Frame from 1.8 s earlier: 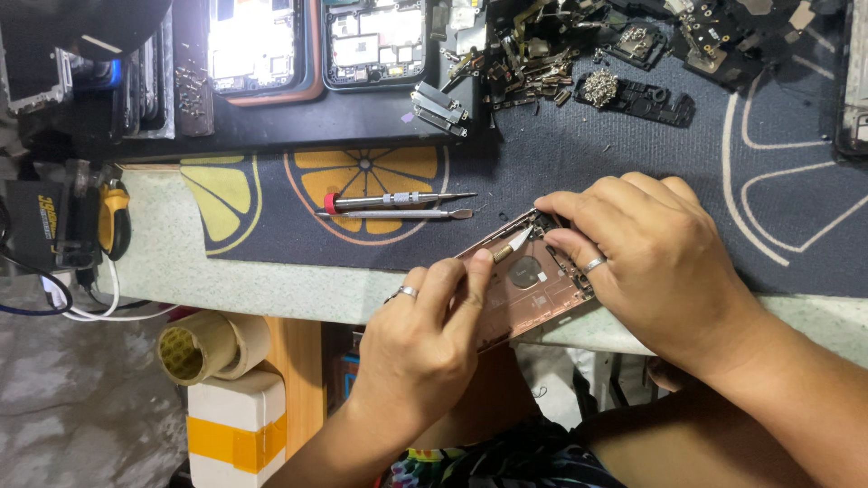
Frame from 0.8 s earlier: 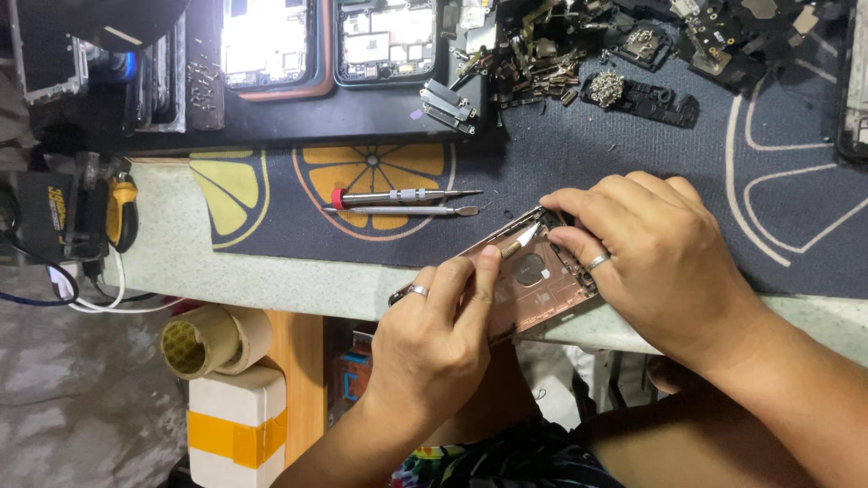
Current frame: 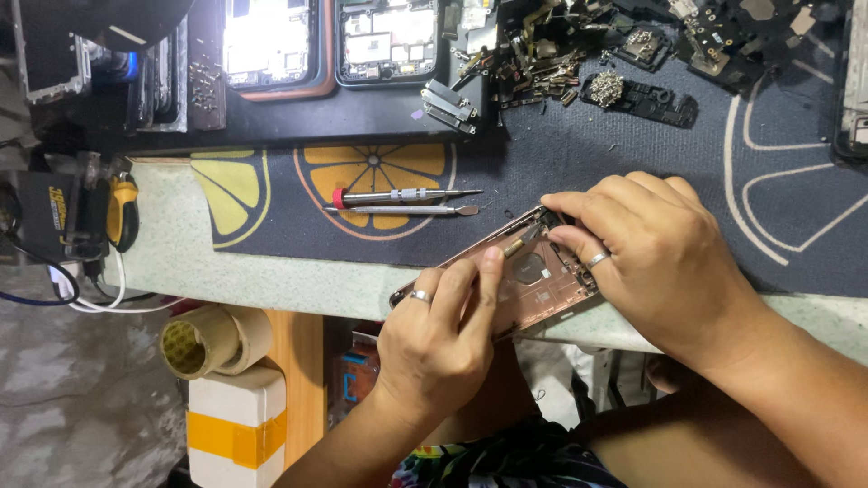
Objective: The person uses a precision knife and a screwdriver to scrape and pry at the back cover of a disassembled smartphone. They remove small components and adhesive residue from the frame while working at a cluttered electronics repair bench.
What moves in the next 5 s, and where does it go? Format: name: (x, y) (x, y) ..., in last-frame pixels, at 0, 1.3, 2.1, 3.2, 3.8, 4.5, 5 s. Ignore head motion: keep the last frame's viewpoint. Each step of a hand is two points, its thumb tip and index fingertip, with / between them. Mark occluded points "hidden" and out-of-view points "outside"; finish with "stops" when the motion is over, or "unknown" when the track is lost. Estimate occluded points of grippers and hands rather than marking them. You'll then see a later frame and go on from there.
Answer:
rose gold phone back cover: (507, 286) (510, 281) (643, 297) (632, 252) (636, 267) (643, 270) (642, 271)
precision knife with brass collar: (468, 267) (468, 266) (440, 288) (436, 241) stops
left hand: (474, 296)/(488, 244) (465, 294)/(488, 243) (448, 299)/(476, 259) (446, 258)/(470, 216) (451, 242)/(477, 207) (462, 261)/(471, 219) (463, 262)/(471, 212)
right hand: (555, 236)/(554, 206) (581, 260)/(573, 221) (611, 194)/(578, 175) (624, 316)/(635, 229) (629, 327)/(641, 239) (638, 332)/(642, 240) (634, 347)/(645, 243)

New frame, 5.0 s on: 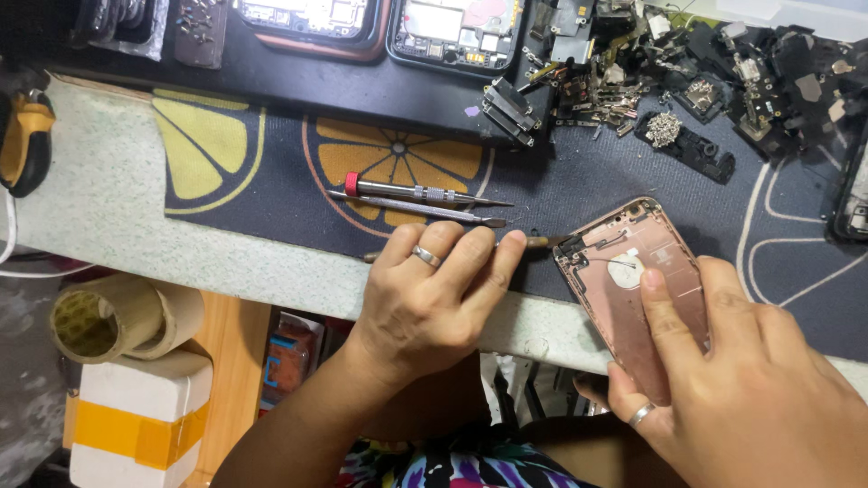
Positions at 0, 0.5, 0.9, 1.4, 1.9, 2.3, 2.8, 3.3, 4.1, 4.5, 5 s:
rose gold phone back cover: (647, 306) (646, 306) (640, 304) (630, 306) (621, 311) (619, 309) (622, 306) stops
precision knife with brass collar: (468, 249) (470, 248) (480, 247) (484, 278) (528, 334) (444, 196) (433, 191) (462, 220) stops
red-capped precision screwdriver: (426, 192) (426, 192) (426, 192) (426, 192) (426, 192) (426, 192) (426, 192) (449, 177) (530, 256) (542, 253) (555, 255)
left hand: (494, 279)/(514, 229) (493, 279)/(514, 229) (494, 275)/(518, 228) (470, 299)/(500, 247) (513, 341)/(534, 289) (429, 206)/(447, 169) (397, 207)/(412, 177) (414, 191)/(431, 180) (539, 265)/(534, 239) (551, 259)/(556, 234) (569, 258)/(578, 242)
right hand: (628, 376)/(656, 281) (628, 377)/(654, 279) (621, 373)/(649, 276) (604, 385)/(636, 283) (588, 384)/(635, 285) (592, 380)/(633, 286) (596, 383)/(637, 286) (595, 386)/(630, 282) (611, 387)/(639, 280) stops

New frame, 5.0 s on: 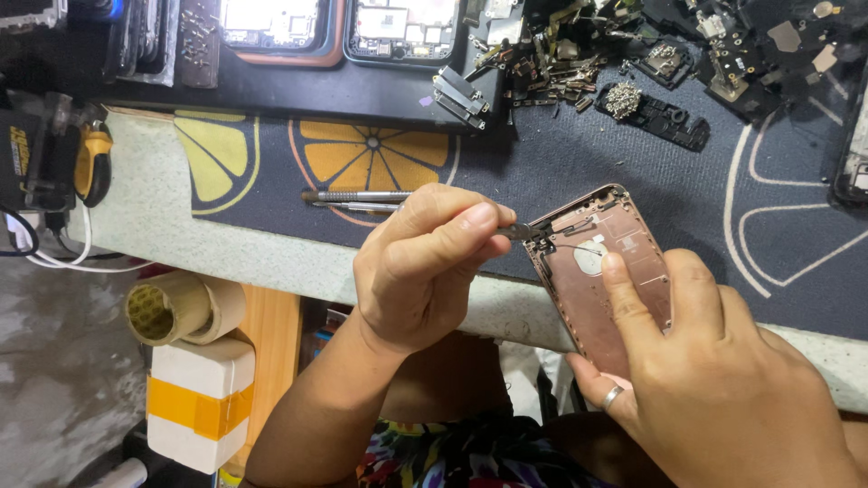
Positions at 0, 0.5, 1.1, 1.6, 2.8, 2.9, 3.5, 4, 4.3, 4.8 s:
rose gold phone back cover: (609, 287) (610, 288) (609, 288) (608, 288) (608, 288) (607, 287) (608, 280) (607, 294) (654, 364) (627, 335)
red-capped precision screwdriver: (494, 230) (510, 232) (491, 232) (504, 227) (515, 233) (512, 240) (534, 235) (540, 251) (536, 253) (530, 255)
left hand: (500, 232)/(477, 211) (535, 246)/(510, 225) (519, 239)/(465, 214) (528, 238)/(484, 207) (541, 250)/(521, 234) (536, 249)/(517, 231) (530, 244)/(510, 232) (539, 242)/(528, 244) (536, 241)/(526, 242) (547, 244)/(521, 241)
right hand: (594, 369)/(617, 258) (592, 374)/(614, 261) (592, 369)/(617, 259) (588, 369)/(617, 261) (591, 383)/(606, 256) (594, 387)/(605, 257) (580, 364)/(608, 251) (567, 369)/(602, 260) (664, 320)/(665, 266) (586, 263)/(589, 207)

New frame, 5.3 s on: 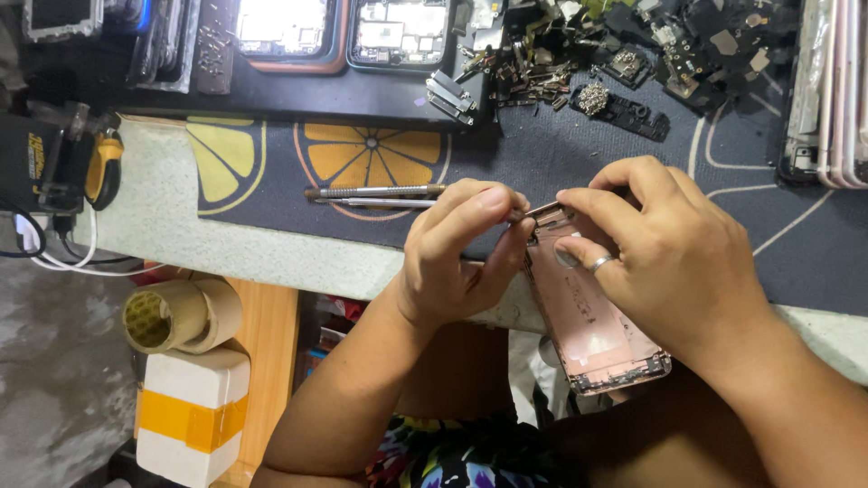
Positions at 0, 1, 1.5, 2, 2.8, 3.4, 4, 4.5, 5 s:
red-capped precision screwdriver: (506, 214) (484, 224) (464, 217) (474, 216) (483, 211) (489, 218) (484, 208) (523, 251) (511, 240)
left hand: (524, 218)/(492, 198) (511, 227)/(439, 216) (495, 219)/(411, 209) (501, 214)/(428, 207) (509, 214)/(445, 199) (517, 220)/(457, 210) (509, 205)/(455, 198) (527, 223)/(538, 193) (521, 214)/(524, 205)
right hand: (564, 250)/(570, 200) (548, 233)/(544, 200) (564, 231)/(565, 213) (601, 201)/(602, 182) (605, 203)/(597, 187) outside (585, 420)/(609, 315) (575, 391)/(611, 315) (575, 386)/(614, 312)

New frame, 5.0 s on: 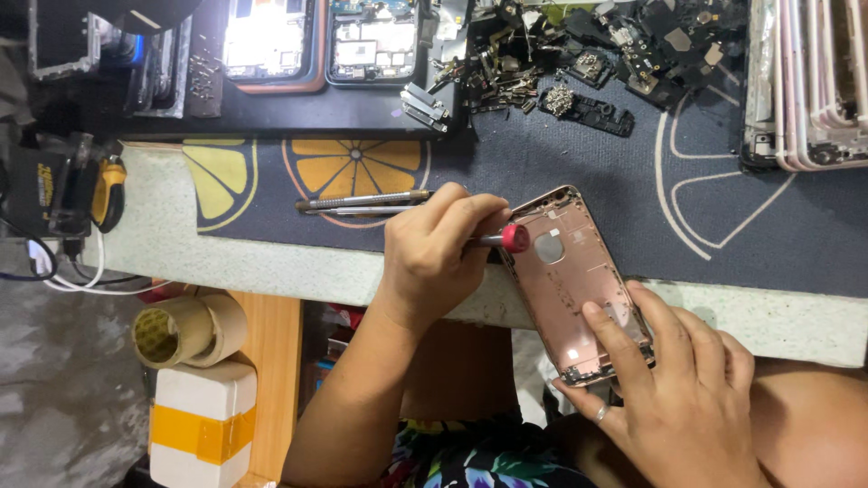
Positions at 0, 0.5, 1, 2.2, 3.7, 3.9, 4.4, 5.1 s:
rose gold phone back cover: (576, 286) (574, 290) (574, 297) (547, 311) (562, 308) (576, 308) (566, 303) (562, 298)
red-capped precision screwdriver: (488, 240) (458, 232) (472, 8) (479, 326) (440, 253) (444, 250) (451, 253) (484, 237)
left hand: (496, 215)/(497, 206) (476, 206)/(473, 184) (450, 19)/outside (471, 299)/(484, 267) (449, 261)/(450, 233) (451, 258)/(449, 233) (459, 258)/(460, 233) (492, 245)/(481, 235)
right hand: (563, 379)/(594, 305) (573, 383)/(597, 310) (570, 394)/(618, 331) (555, 394)/(603, 362) (570, 396)/(634, 346) (586, 398)/(638, 345) (576, 391)/(636, 343) (571, 392)/(617, 341)

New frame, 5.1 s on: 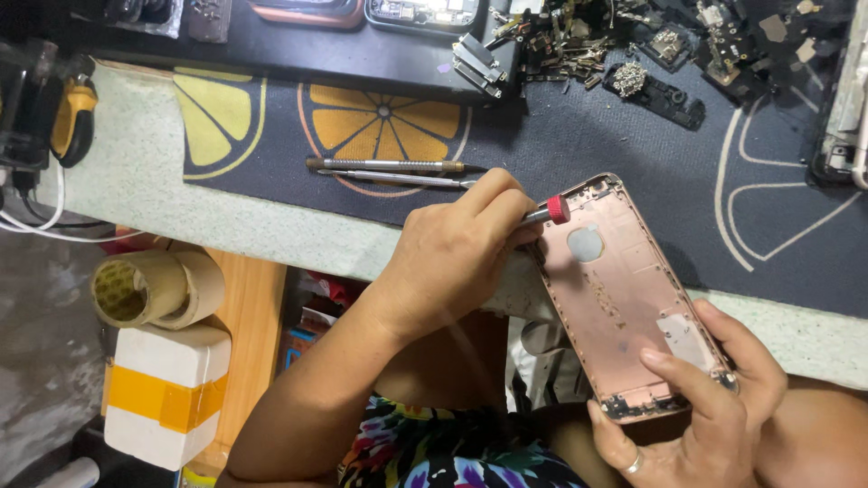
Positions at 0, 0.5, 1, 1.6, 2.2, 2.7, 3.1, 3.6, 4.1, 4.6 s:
rose gold phone back cover: (625, 297) (612, 281) (568, 285) (562, 255) (563, 246) stops
red-capped precision screwdriver: (526, 220) (495, 221) (523, 272) (546, 177) (516, 232) (531, 255) (534, 251) stops
left hand: (534, 229)/(524, 217) (512, 230)/(512, 217) (523, 284)/(503, 281) (566, 186)/(558, 165) (525, 238)/(534, 207) (542, 255)/(553, 236) stops
right hand: (594, 392)/(658, 346) (581, 380)/(641, 331) (550, 397)/(583, 357) (632, 224)/(653, 176) (609, 219)/(623, 184) (630, 234)/(611, 202) (627, 235)/(615, 200) (625, 238)/(617, 200) (615, 228)/(621, 215) (620, 240)/(611, 201)

